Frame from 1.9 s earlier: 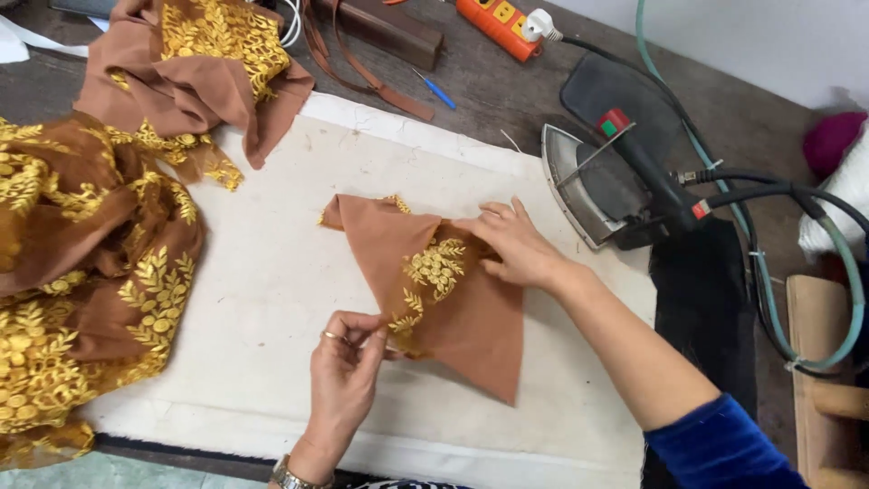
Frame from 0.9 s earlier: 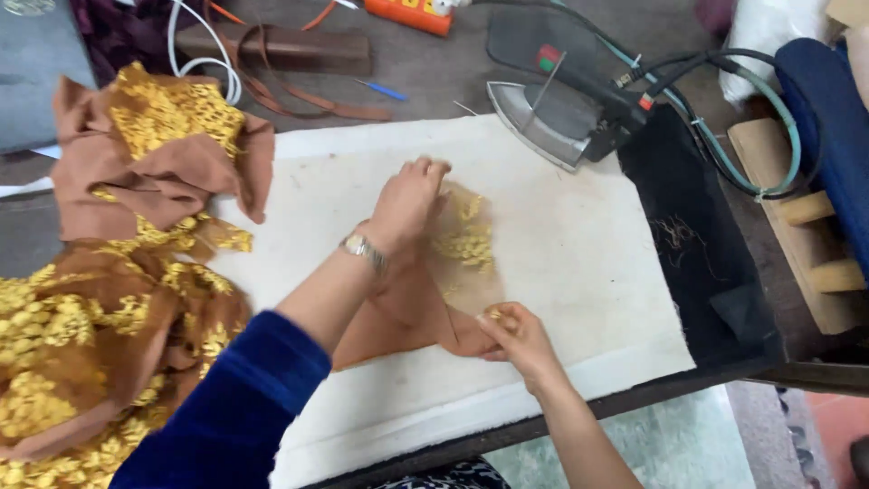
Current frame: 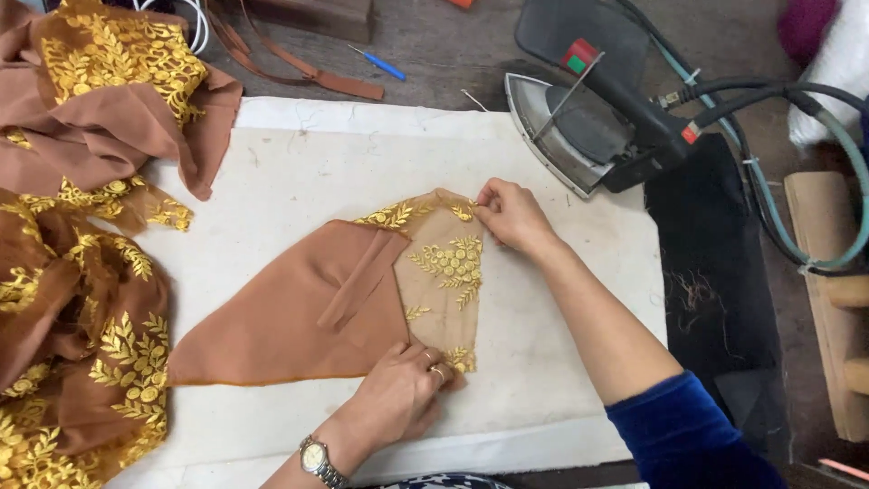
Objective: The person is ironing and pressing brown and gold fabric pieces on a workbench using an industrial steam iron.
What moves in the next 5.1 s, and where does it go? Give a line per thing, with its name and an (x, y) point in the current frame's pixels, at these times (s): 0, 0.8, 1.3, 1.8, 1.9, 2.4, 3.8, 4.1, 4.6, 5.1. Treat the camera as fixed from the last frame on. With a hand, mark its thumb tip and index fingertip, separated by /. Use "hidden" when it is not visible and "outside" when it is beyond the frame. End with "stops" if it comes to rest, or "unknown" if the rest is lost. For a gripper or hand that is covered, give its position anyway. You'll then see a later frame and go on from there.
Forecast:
brown fabric panel with gold lace: (350, 296) (344, 310) (344, 310) (344, 310) (344, 310) (344, 310) (356, 323) (357, 308) (360, 304) (391, 297)
industrial steam iron: (597, 129) (599, 135) (577, 213) (499, 327) (490, 332) (542, 274) (597, 104) stops
left hand: (434, 404)/(453, 383) (340, 370)/(340, 349) (274, 369)/(263, 353) (266, 362)/(258, 349) (265, 363)/(257, 350) (263, 367)/(255, 354) (365, 239)/(369, 236) (341, 244)/(358, 217) (337, 258)/(335, 249) (352, 291)/(339, 285)
right hand: (479, 214)/(481, 212) (594, 92)/(605, 117) (562, 153)/(591, 202) (475, 310)/(503, 322) (470, 329)/(493, 326) (526, 241)/(554, 264) (386, 252)/(389, 223) (390, 251)/(387, 242) (405, 221)/(399, 216) (416, 273)/(415, 263)

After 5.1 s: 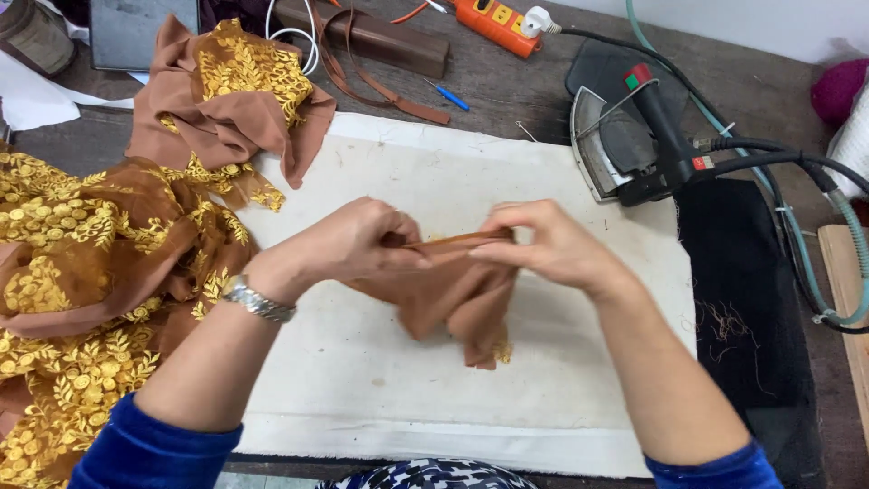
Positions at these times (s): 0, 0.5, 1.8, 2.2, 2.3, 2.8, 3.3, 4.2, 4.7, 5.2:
brown fabric panel with gold lace: (445, 285) (438, 242) (545, 252) (468, 267) (469, 266) (468, 266) (485, 181) (436, 265) (441, 274) (441, 274)
left hand: (421, 267)/(409, 262) (401, 199)/(391, 184) (448, 196)/(468, 197) (328, 259)/(305, 252) (335, 283)/(313, 276) (358, 304)/(341, 305) (315, 111)/(319, 84) (312, 319)/(318, 305) (414, 291)/(410, 244) (443, 249)/(438, 208)
right hand: (475, 258)/(475, 250) (440, 285)/(470, 233) (450, 328)/(443, 318) (594, 304)/(584, 305) (617, 315)/(610, 319) (594, 329)/(603, 338) (710, 186)/(716, 166) (567, 336)/(554, 335) (410, 313)/(413, 268) (516, 239)/(522, 205)

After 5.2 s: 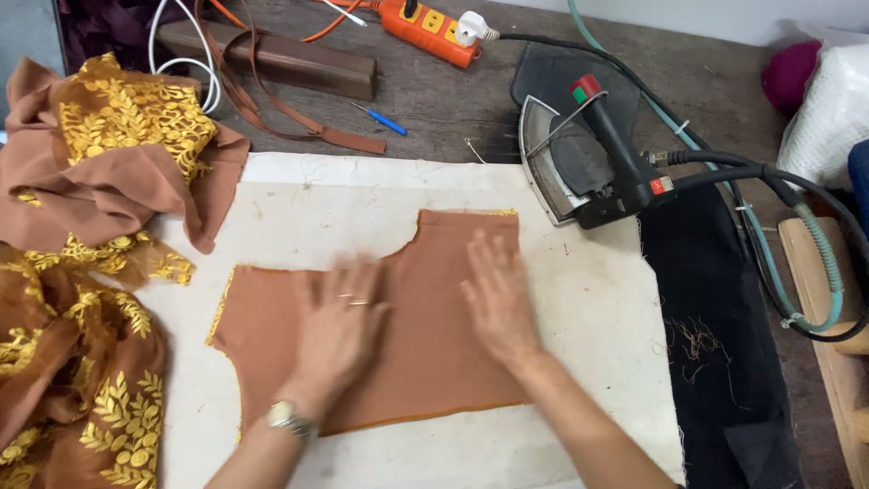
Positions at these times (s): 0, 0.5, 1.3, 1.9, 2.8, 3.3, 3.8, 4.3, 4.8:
left hand: (384, 307)/(373, 261) (435, 270)/(427, 225) (397, 376)/(388, 321) (401, 419)/(369, 357) (299, 377)/(255, 333) (287, 371)/(252, 335) (285, 376)/(252, 341) (401, 405)/(377, 352) (322, 339)/(283, 293)
right hand: (465, 287)/(468, 247) (463, 279)/(462, 242) (477, 353)/(483, 310) (420, 408)/(424, 355) (443, 355)/(416, 260) unknown

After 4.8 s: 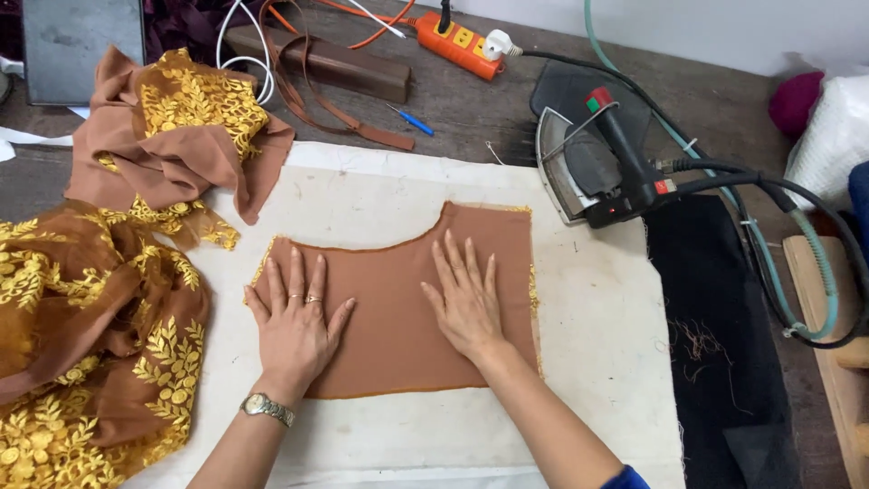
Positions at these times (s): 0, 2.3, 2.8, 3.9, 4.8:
brown fabric panel with gold lace: (401, 310) (401, 310) (401, 310) (417, 313) outside
left hand: (353, 303)/(321, 260) (350, 306)/(317, 259) (349, 307)/(316, 260) (297, 416)/(295, 378) unknown
right hand: (425, 287)/(434, 244) (812, 341)/(742, 296) (439, 349)/(445, 302) (520, 382)/(514, 375) (171, 176)/(169, 172)

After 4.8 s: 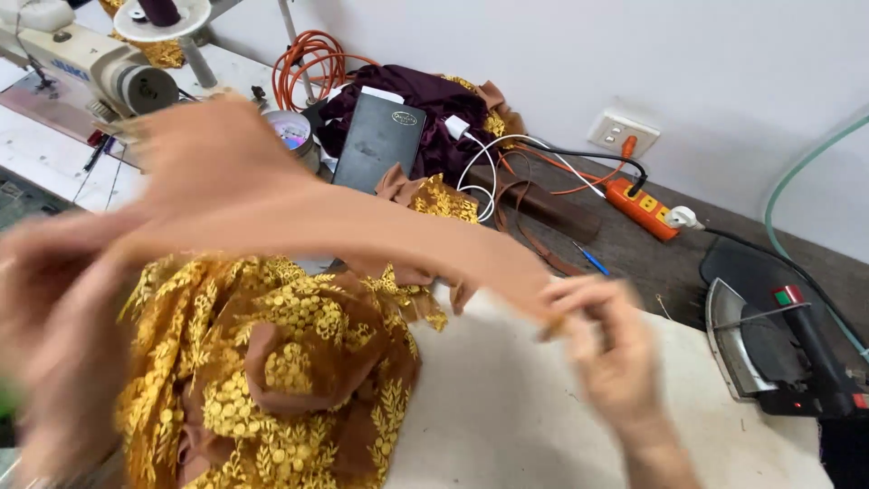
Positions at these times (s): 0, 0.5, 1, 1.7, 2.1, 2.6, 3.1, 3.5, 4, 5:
brown fabric panel with gold lace: (306, 211) (259, 359) (283, 340) stops
brown fabric panel with dense gold embroidery: (437, 206) (445, 231) (555, 286) (573, 479) (591, 479) (535, 470) (565, 409) (587, 439) (578, 438) (623, 464)
left hand: (162, 210)/(161, 207) (331, 310)/(310, 333) unknown
right hand: (566, 316)/(563, 312) (437, 270)/(438, 240) (630, 317)/(624, 311) (612, 443)/(621, 420) outside (597, 401)/(602, 388) outside/(715, 478) outside/(743, 482) (717, 487)/(713, 469) (710, 484)/(703, 475)

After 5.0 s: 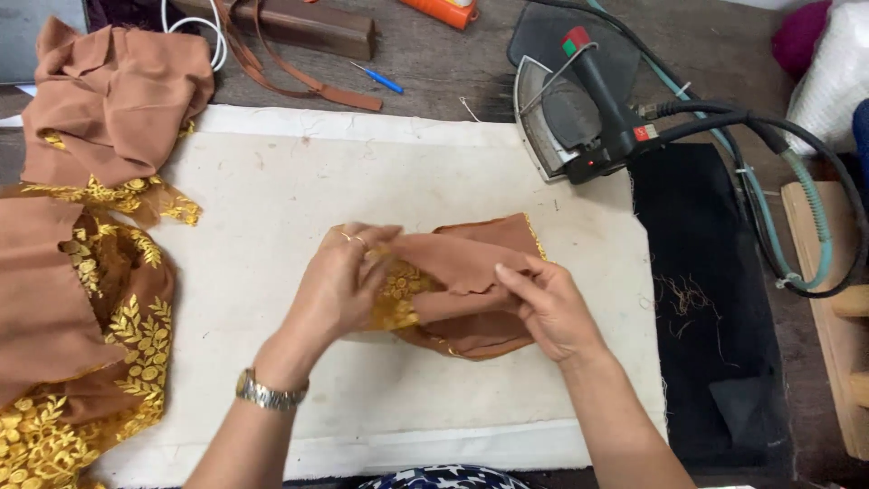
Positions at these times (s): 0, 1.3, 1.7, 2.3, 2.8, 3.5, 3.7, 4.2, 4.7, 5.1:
brown fabric panel with dense gold embroidery: (448, 285) (446, 301) (416, 312) (345, 108) (372, 208) (390, 266) (386, 270) (358, 268) (348, 264) (344, 251)
left hand: (389, 275)/(405, 239) (428, 244)/(400, 284) (439, 270)/(408, 303) (226, 62)/(216, 57) (360, 301)/(366, 295) (385, 192)/(413, 168) (378, 196)/(397, 185) (270, 308)/(259, 282) (399, 336)/(389, 344) (362, 274)/(367, 251)
right hand: (498, 272)/(492, 266) (506, 257)/(502, 254) (423, 274)/(418, 263) (547, 33)/(538, 38) (481, 290)/(469, 286) (450, 213)/(449, 200) (433, 216)/(432, 212) (455, 203)/(455, 205) (436, 306)/(432, 265) (475, 226)/(463, 221)

